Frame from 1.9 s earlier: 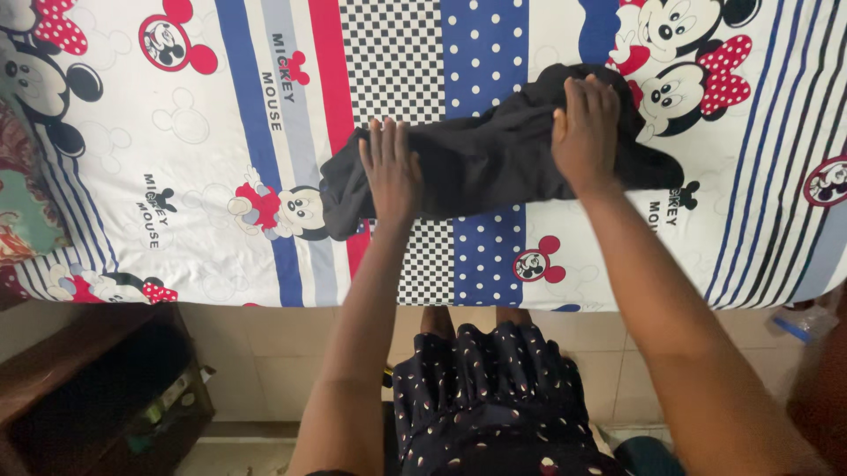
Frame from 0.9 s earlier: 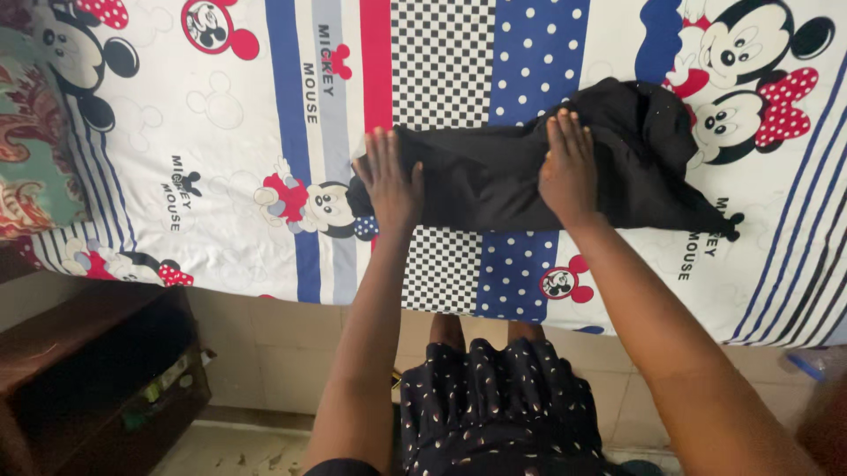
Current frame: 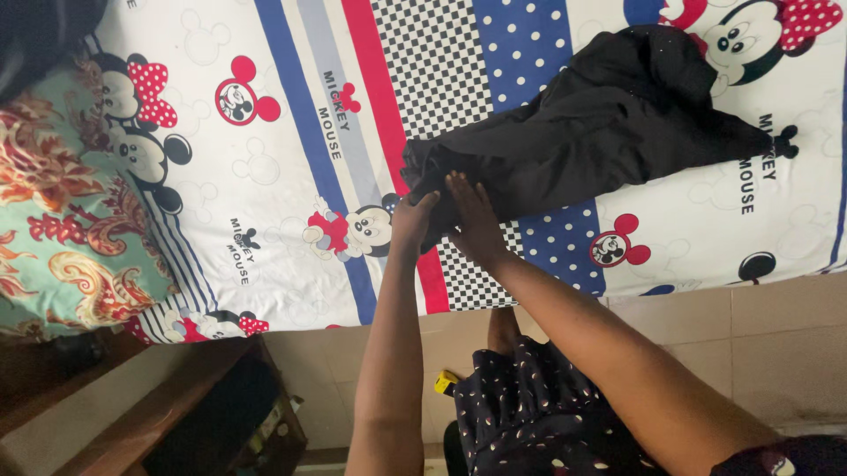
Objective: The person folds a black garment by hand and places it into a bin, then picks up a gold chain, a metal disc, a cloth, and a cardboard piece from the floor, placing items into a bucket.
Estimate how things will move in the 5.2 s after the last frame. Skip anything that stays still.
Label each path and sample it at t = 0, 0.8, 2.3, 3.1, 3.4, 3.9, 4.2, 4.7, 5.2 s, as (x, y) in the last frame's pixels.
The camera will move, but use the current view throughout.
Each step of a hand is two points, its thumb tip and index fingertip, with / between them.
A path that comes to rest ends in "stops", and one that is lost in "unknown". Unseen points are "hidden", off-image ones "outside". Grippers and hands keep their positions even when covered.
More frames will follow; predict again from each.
black garment with metal button: (576, 135) (611, 119) (673, 99) (671, 103) (673, 102) (775, 200) outside outside outside
left hand: (437, 195)/(425, 194) (522, 145)/(497, 121) (702, 152)/(685, 100) (657, 101)/(606, 71) (653, 110)/(582, 98) (753, 199)/(704, 166) outside outside outside
right hand: (449, 231)/(452, 179) (577, 183)/(577, 177) (691, 193)/(681, 180) (694, 140)/(757, 125) (724, 135)/(712, 127) (829, 269)/(798, 224) outside outside outside

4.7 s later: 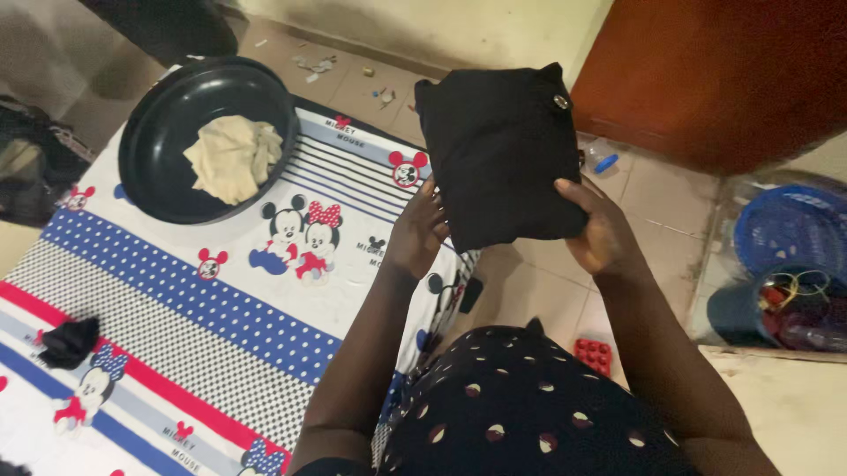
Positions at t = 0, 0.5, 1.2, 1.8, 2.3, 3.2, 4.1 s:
black garment with metal button: (503, 156) (682, 70) outside outside outside outside outside
left hand: (426, 185)/(453, 173) (573, 97)/(594, 95) outside outside outside outside outside
right hand: (562, 181)/(542, 161) (767, 81)/(715, 85) outside outside outside outside outside

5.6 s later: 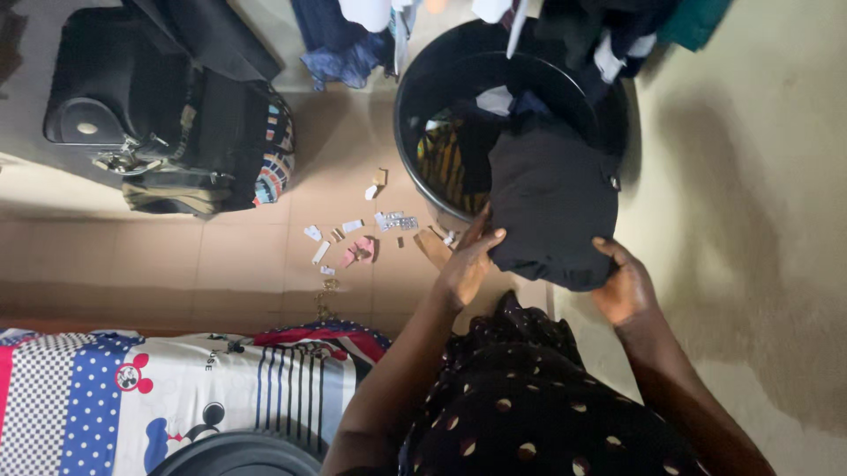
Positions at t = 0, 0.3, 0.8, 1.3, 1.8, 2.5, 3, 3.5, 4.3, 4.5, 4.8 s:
black garment with metal button: (553, 205) (536, 174) (528, 123) stops
left hand: (503, 231)/(498, 202) (486, 190)/(487, 172) (494, 96)/(486, 92) (484, 146)/(480, 142) (433, 186)/(428, 168) (339, 314)/(330, 292) (285, 473)/(266, 439) outside outside outside outside
right hand: (598, 241)/(584, 230) (571, 203)/(557, 193) (553, 126)/(540, 121) (505, 132)/(493, 133) (461, 132)/(438, 145) (338, 253)/(325, 274) (256, 394)/(252, 418) outside outside outside outside

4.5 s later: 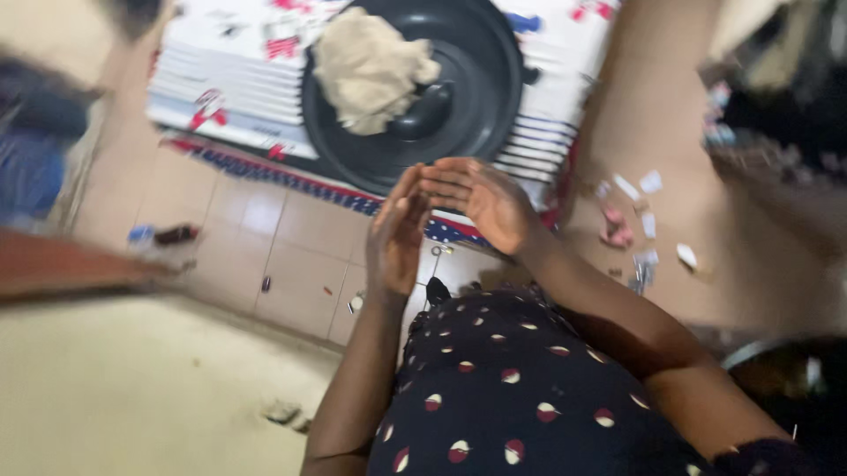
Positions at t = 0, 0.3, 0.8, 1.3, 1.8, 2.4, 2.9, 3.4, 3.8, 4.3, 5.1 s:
gold chain: (581, 179) (581, 179) (581, 179) (581, 179) (581, 179) (581, 179) (581, 179) (570, 188) (591, 197) (685, 115) (638, 121)
left hand: (401, 200)/(416, 168) (459, 180)/(484, 159) (610, 184)/(629, 171) (746, 185)/(763, 183) (743, 128)/(756, 136) (638, 174)/(641, 175) (589, 176)/(584, 178) (564, 181)/(561, 183) (585, 199)/(584, 204) (654, 142)/(649, 140) (628, 103)/(605, 91)
right hand: (479, 161)/(442, 161) (547, 180)/(512, 165) (707, 207)/(667, 185) outside/(815, 189) (841, 145)/(801, 135) (668, 167)/(655, 169) (612, 195)/(603, 204) (596, 194)/(592, 200) (596, 192)/(591, 193) (705, 104)/(690, 106) (646, 90)/(622, 96)

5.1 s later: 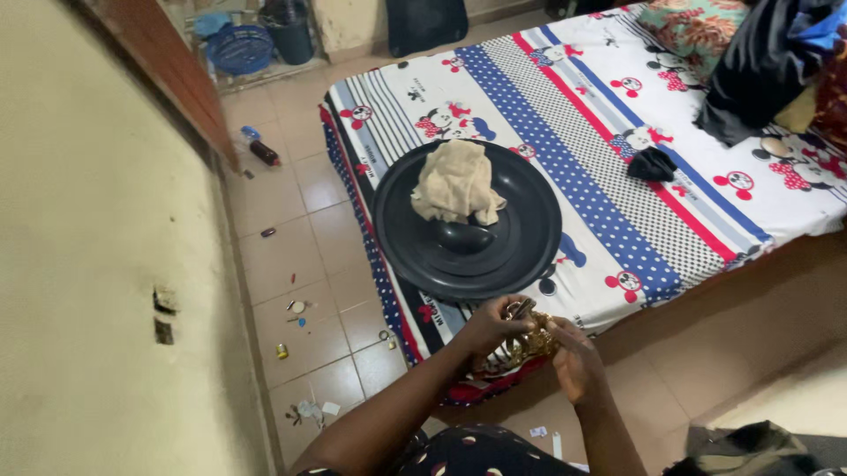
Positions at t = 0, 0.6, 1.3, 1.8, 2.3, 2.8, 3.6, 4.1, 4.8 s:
gold chain: (531, 336) (303, 281) (238, 202) (260, 128) (236, 71) (206, 40) outside outside outside
left hand: (530, 315)/(531, 301) (248, 256)/(283, 268) (161, 191)/(194, 184) (235, 189)/(255, 192) (256, 144)/(276, 151) (215, 64)/(238, 65) outside/(247, 3) outside outside
right hand: (555, 326)/(543, 318) (332, 259)/(323, 255) (239, 174)/(234, 177) (211, 65)/(208, 73) outside outside outside outside outside

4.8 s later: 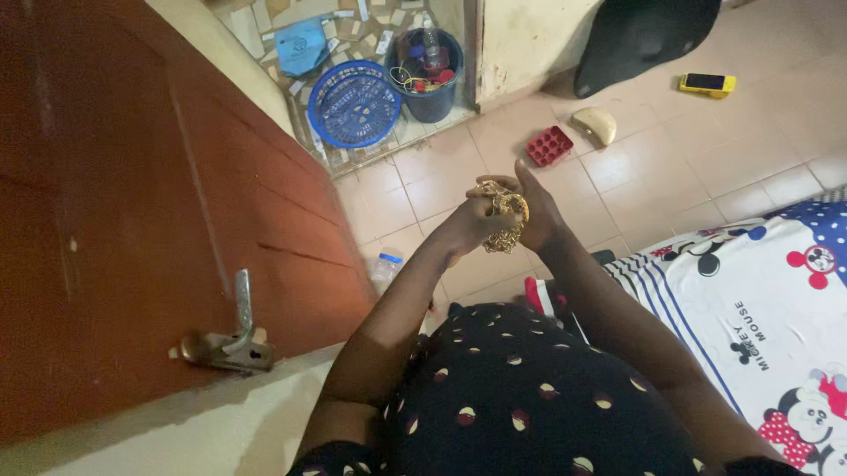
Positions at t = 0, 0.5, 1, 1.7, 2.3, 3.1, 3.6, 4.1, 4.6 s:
gold chain: (503, 216) (445, 166) (439, 72) (425, 45) (423, 68) stops
left hand: (516, 216)/(518, 213) (455, 165)/(452, 159) (444, 65)/(440, 68) (424, 43)/(421, 42) (422, 65)/(421, 62) (419, 52)/(426, 54) outside outside outside
right hand: (523, 167)/(484, 184) (447, 129)/(436, 132) (437, 41)/(426, 63) (434, 27)/(428, 33) (434, 60)/(430, 65) (435, 35)/(431, 42) outside outside outside

